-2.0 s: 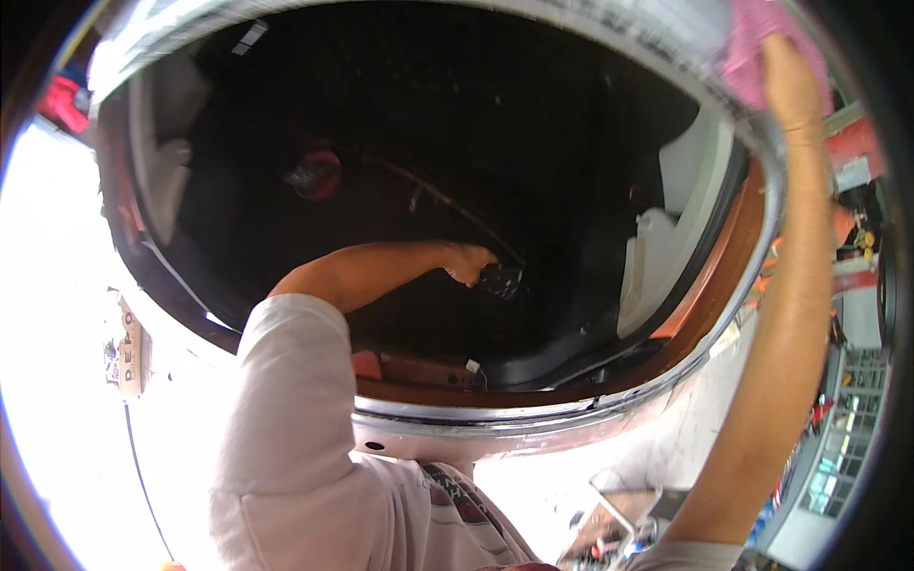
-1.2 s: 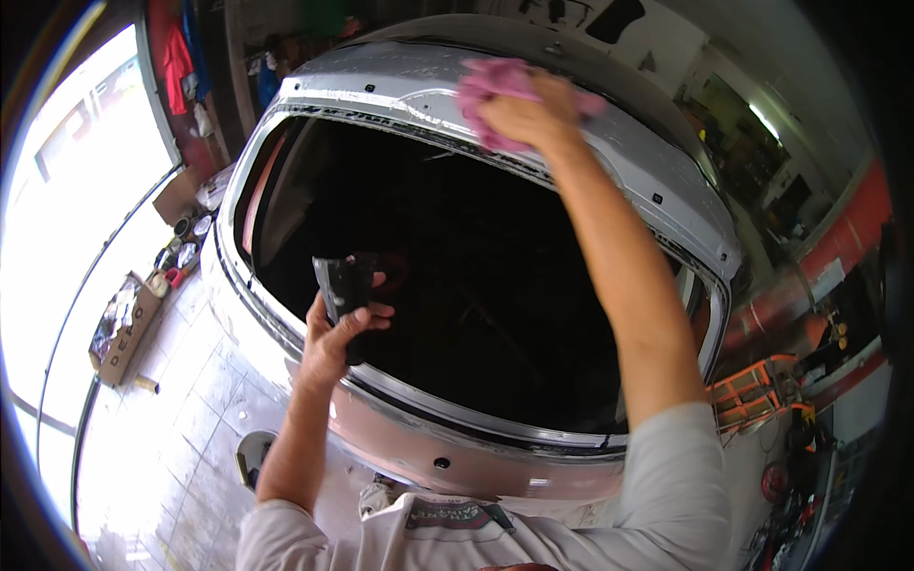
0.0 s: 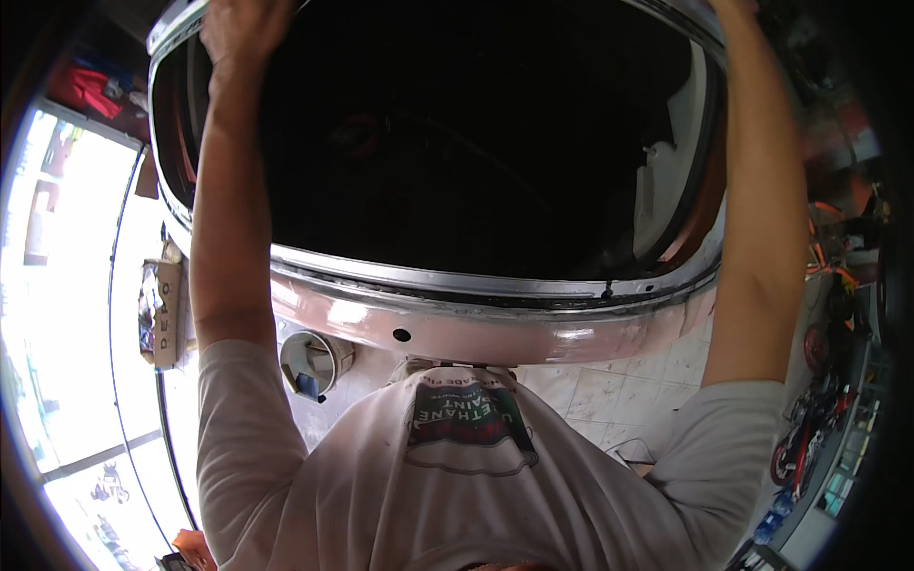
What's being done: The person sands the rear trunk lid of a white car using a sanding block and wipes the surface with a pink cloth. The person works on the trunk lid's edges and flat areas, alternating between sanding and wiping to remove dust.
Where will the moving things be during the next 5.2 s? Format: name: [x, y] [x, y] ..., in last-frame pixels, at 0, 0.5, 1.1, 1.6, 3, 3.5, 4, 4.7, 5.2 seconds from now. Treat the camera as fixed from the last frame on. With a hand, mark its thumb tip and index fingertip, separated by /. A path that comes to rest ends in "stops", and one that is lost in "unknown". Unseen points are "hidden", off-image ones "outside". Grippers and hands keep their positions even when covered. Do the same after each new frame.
black sanding block: outside outside outside outside outside [271, 354] [267, 326] [235, 307] outside
pink cloth: outside outside outside outside outside hidden hidden [725, 3] [725, 11]
left hand: outside outside outside outside outside [274, 348]/[281, 347] [281, 333]/[280, 322] [233, 298]/[234, 279] outside

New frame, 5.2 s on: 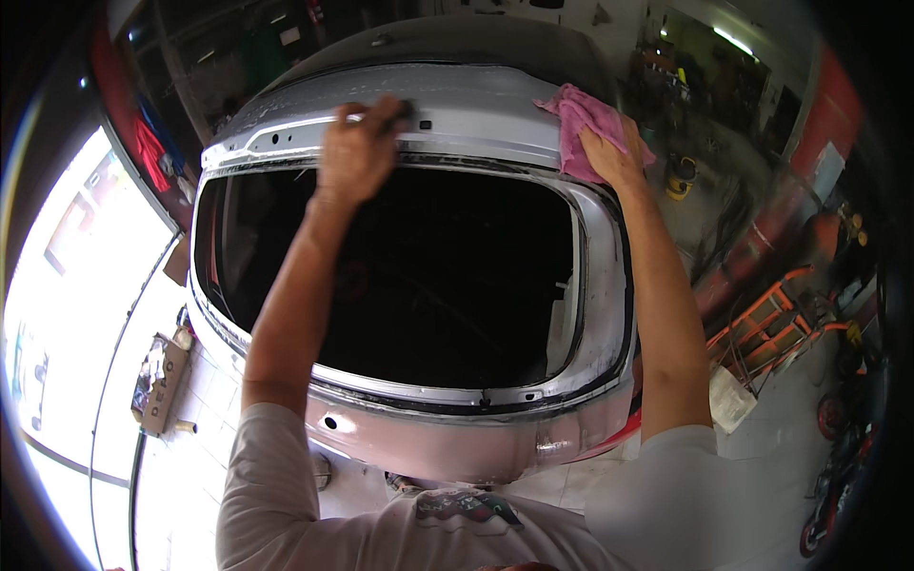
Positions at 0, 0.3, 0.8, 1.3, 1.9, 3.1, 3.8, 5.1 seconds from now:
black sanding block: [391, 114] [442, 137] [508, 143] [411, 108] [406, 68] [570, 138] [597, 290] [485, 526]
pink cloth: [588, 128] [594, 140] [599, 139] [604, 148] [636, 186] [628, 347] [684, 385] [595, 330]
left hand: [405, 132]/[397, 105] [449, 158]/[465, 123] [483, 160]/[502, 128] [435, 123]/[433, 106] [413, 78]/[391, 79] [562, 162]/[581, 130] [582, 303]/[613, 273] [498, 521]/[483, 504]
right hand: [579, 121]/[582, 102] [589, 126]/[588, 110] [593, 126]/[593, 111] [593, 135]/[601, 123] [610, 184]/[606, 158] [635, 353]/[620, 335] [708, 376]/[689, 364] [594, 319]/[587, 311]

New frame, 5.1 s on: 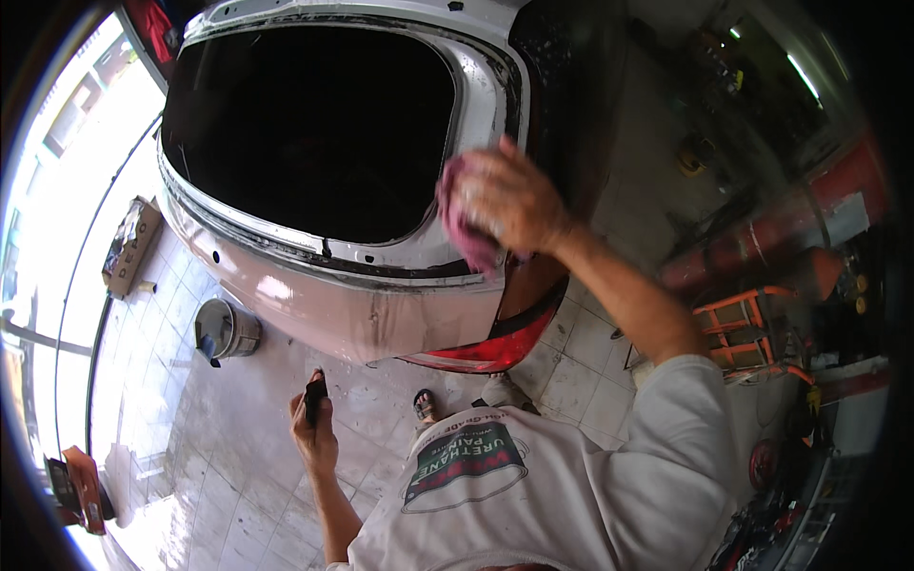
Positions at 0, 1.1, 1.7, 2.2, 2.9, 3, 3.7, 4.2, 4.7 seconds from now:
black sanding block: [314, 398] [455, 133] [498, 122] [478, 103] [479, 64] [409, 26] [441, 38] [416, 7] [465, 13]
pink cloth: [468, 211] [499, 21] [488, 17] [480, 17] [463, 4] outside outside outside outside
left hand: [328, 398]/[320, 373] [468, 175]/[453, 122] [493, 151]/[489, 98] [496, 155]/[493, 97] [477, 80]/[461, 43] [435, 50]/[414, 22] [449, 42]/[419, 22] [444, 18]/outside [470, 15]/outside
right hand: [472, 199]/[462, 187] outside outside outside outside outside outside outside outside

